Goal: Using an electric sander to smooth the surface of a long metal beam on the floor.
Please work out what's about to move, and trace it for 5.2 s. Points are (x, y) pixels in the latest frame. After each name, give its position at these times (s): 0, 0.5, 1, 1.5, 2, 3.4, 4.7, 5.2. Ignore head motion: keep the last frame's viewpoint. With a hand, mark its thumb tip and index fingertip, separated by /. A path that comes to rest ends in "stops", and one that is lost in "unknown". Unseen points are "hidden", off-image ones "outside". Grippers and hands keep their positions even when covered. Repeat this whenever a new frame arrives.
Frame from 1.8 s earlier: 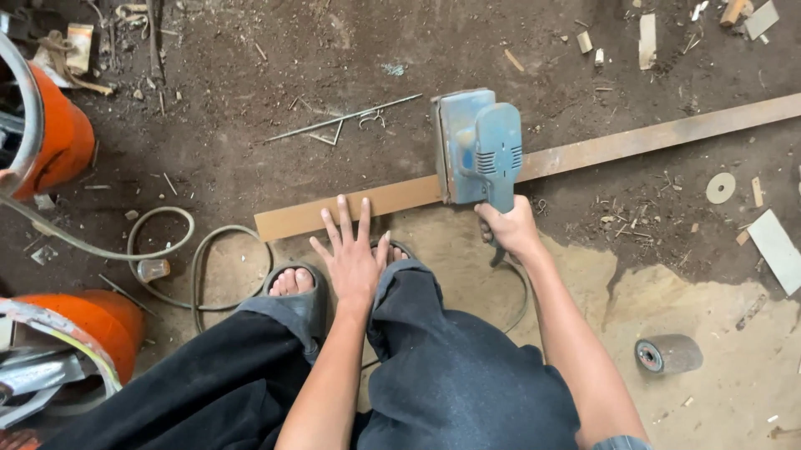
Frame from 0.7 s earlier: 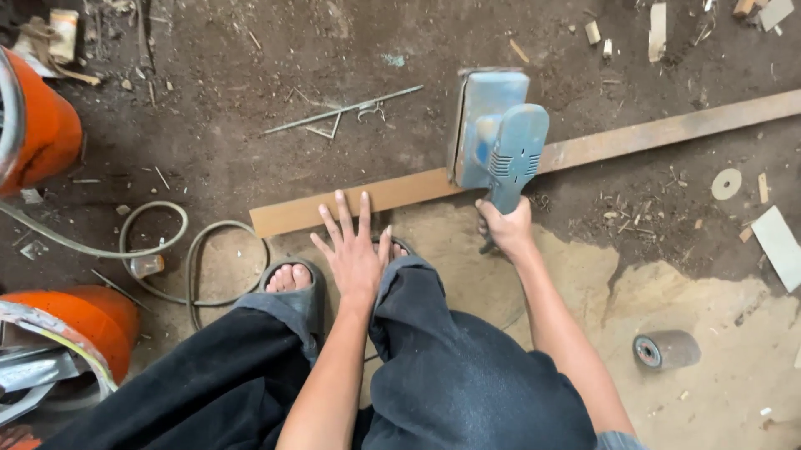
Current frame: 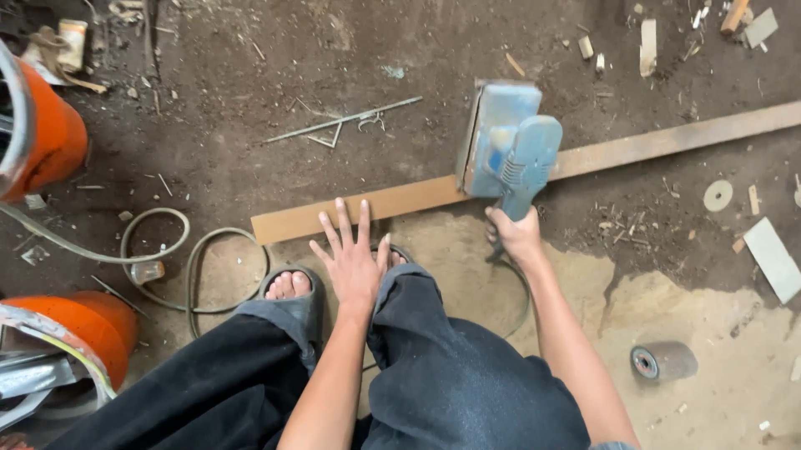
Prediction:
blue electric sander: (509, 144) (501, 152) (506, 143) (478, 178) (470, 181) (427, 175) (502, 181) (492, 155)
right hand: (487, 207)/(490, 224) (497, 215)/(500, 226) (488, 208)/(489, 219) (479, 232)/(482, 242) (465, 228)/(475, 237) (426, 222)/(433, 232) (495, 227)/(500, 234) (494, 198)/(498, 206)

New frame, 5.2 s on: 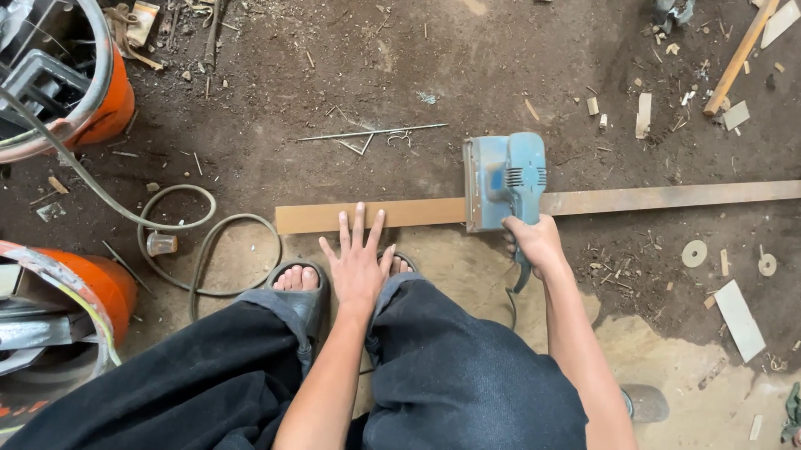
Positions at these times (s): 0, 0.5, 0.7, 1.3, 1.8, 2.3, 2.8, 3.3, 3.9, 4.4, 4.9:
blue electric sander: (506, 183) (521, 189) (527, 193) (517, 189) (532, 193) (539, 194) (525, 189) (519, 187) (525, 185) (531, 189) (520, 191)
right hand: (504, 222)/(506, 230) (523, 234)/(524, 244) (526, 235)/(524, 244) (523, 234)/(525, 243) (529, 238)/(528, 246) (533, 237)/(531, 245) (525, 231)/(525, 239) (521, 230)/(521, 241) (523, 227)/(523, 238) (524, 233)/(524, 240) (518, 236)/(518, 246)

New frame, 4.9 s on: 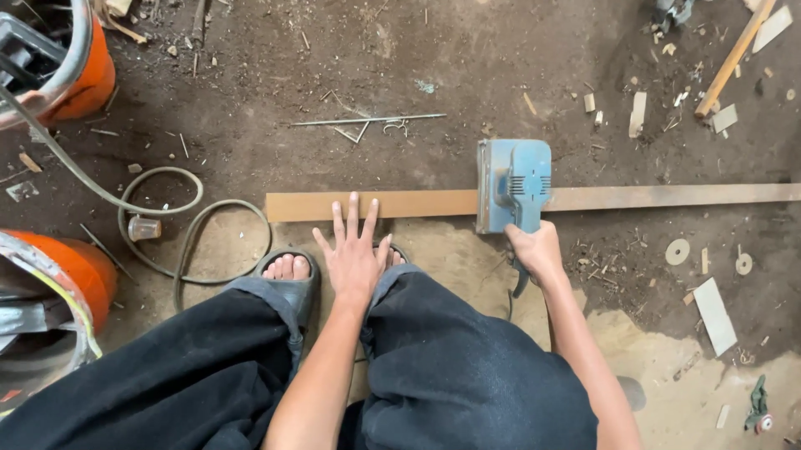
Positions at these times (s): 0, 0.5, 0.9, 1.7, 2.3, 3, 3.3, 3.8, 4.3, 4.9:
blue electric sander: (514, 186) (509, 183) (506, 184) (517, 197) (515, 182) (498, 186) (498, 180) (477, 189) (447, 178) (469, 186)
right hand: (511, 231)/(510, 241) (509, 224)/(510, 233) (502, 227)/(502, 238) (514, 237)/(513, 245) (509, 219)/(507, 227) (491, 228)/(492, 238) (493, 221)/(491, 230) (479, 234)/(480, 246) (445, 224)/(449, 233) (465, 231)/(466, 241)

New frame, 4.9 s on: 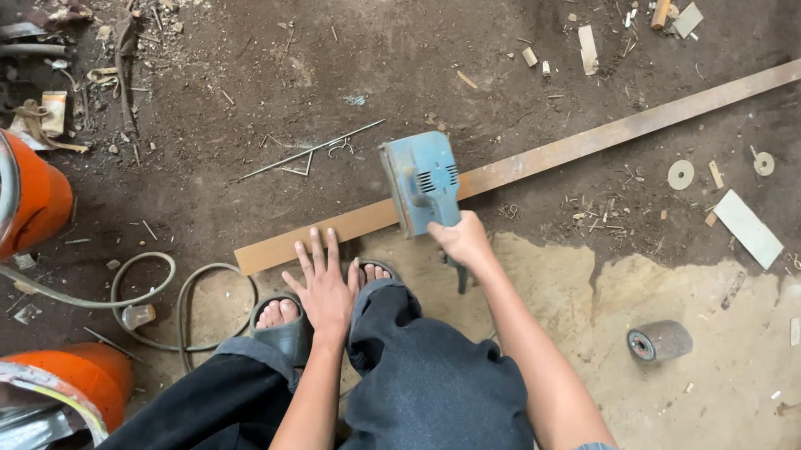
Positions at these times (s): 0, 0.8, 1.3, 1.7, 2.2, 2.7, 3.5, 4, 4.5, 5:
blue electric sander: (422, 183) (482, 161) (498, 162) (490, 162) (494, 165) (500, 169) (490, 165) stops
right hand: (430, 228)/(438, 236) (488, 203)/(493, 210) (504, 205)/(510, 196) (486, 206)/(497, 198) (488, 201)/(497, 205) (496, 204)/(499, 208) (490, 206)/(500, 211) (497, 203)/(499, 209) (489, 205)/(497, 212) (492, 206)/(491, 216)

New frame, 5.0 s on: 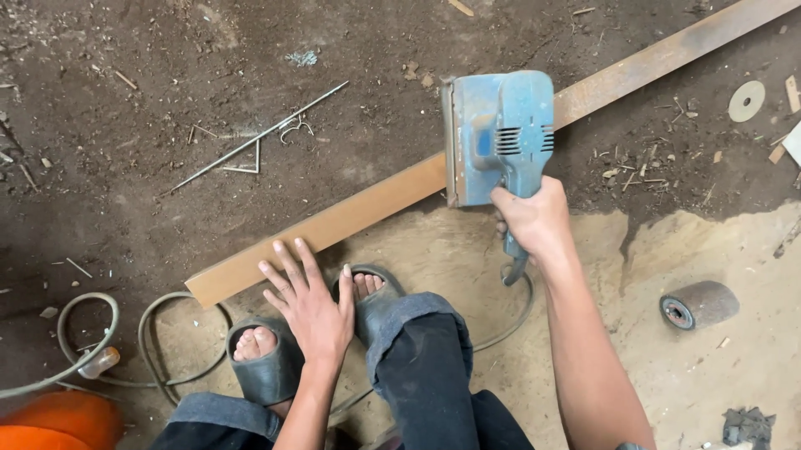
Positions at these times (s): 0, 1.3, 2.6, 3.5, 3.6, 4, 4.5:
blue electric sander: (499, 139) (452, 146) (473, 133) (394, 178) (392, 177) (422, 162) (443, 153)
right hand: (499, 195)/(499, 207) (475, 200)/(481, 206) (495, 184)/(501, 189) (405, 243)/(410, 244) (405, 244)/(413, 242) (419, 225)/(441, 221) (460, 210)/(465, 210)

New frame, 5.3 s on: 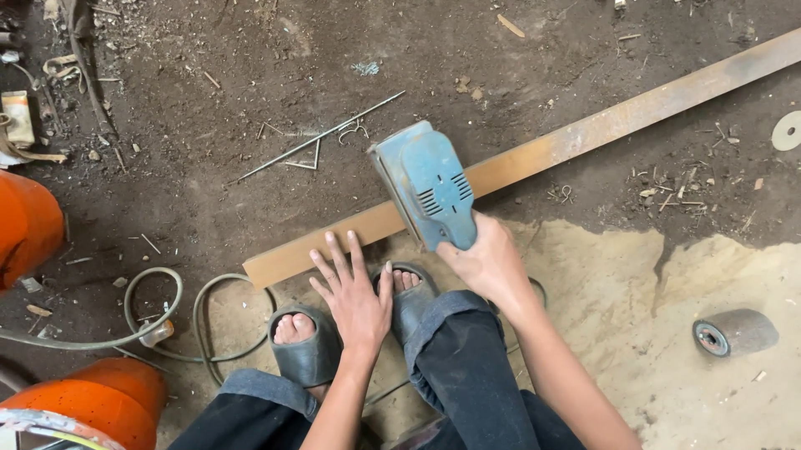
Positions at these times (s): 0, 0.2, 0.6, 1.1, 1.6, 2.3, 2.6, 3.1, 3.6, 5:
blue electric sander: (425, 186) (418, 195) (480, 177) (535, 154) (428, 179) (499, 175) (532, 161) (527, 148) (534, 182) (513, 188)
right hand: (442, 246)/(453, 241) (433, 254)/(446, 236) (491, 234)/(504, 218) (532, 206)/(531, 208) (443, 231)/(447, 224) (512, 228)/(519, 233) (529, 201)/(538, 215) (529, 184)/(529, 198) (539, 226)/(540, 244) (514, 239)/(520, 258)

